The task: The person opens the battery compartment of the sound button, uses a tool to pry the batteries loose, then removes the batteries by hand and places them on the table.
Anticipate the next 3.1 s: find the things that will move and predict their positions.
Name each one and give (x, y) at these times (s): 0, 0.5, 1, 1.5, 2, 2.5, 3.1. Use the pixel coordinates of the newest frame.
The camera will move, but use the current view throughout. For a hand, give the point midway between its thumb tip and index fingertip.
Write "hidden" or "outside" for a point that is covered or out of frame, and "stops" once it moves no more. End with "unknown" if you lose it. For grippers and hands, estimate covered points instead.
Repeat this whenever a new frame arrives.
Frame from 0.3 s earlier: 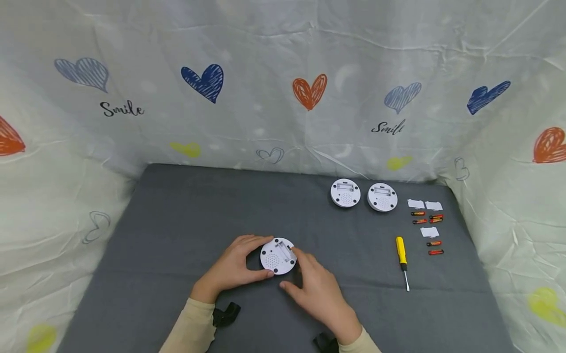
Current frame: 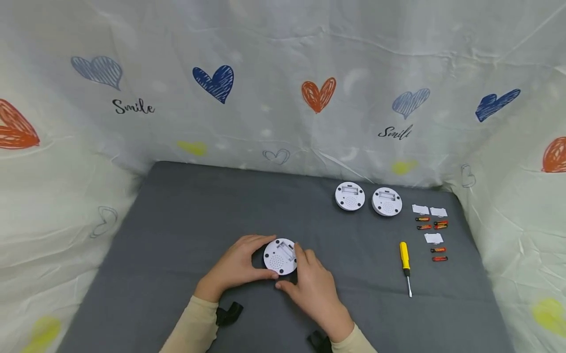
round white sound button: (280, 257) (284, 251) (294, 233) (299, 213) (298, 200) (299, 192) (301, 191)
left hand: (261, 253) (263, 248) (271, 232) (277, 213) (275, 200) (278, 193) (279, 192)
right hand: (270, 259) (275, 250) (287, 233) (291, 213) (289, 200) (292, 191) (294, 189)

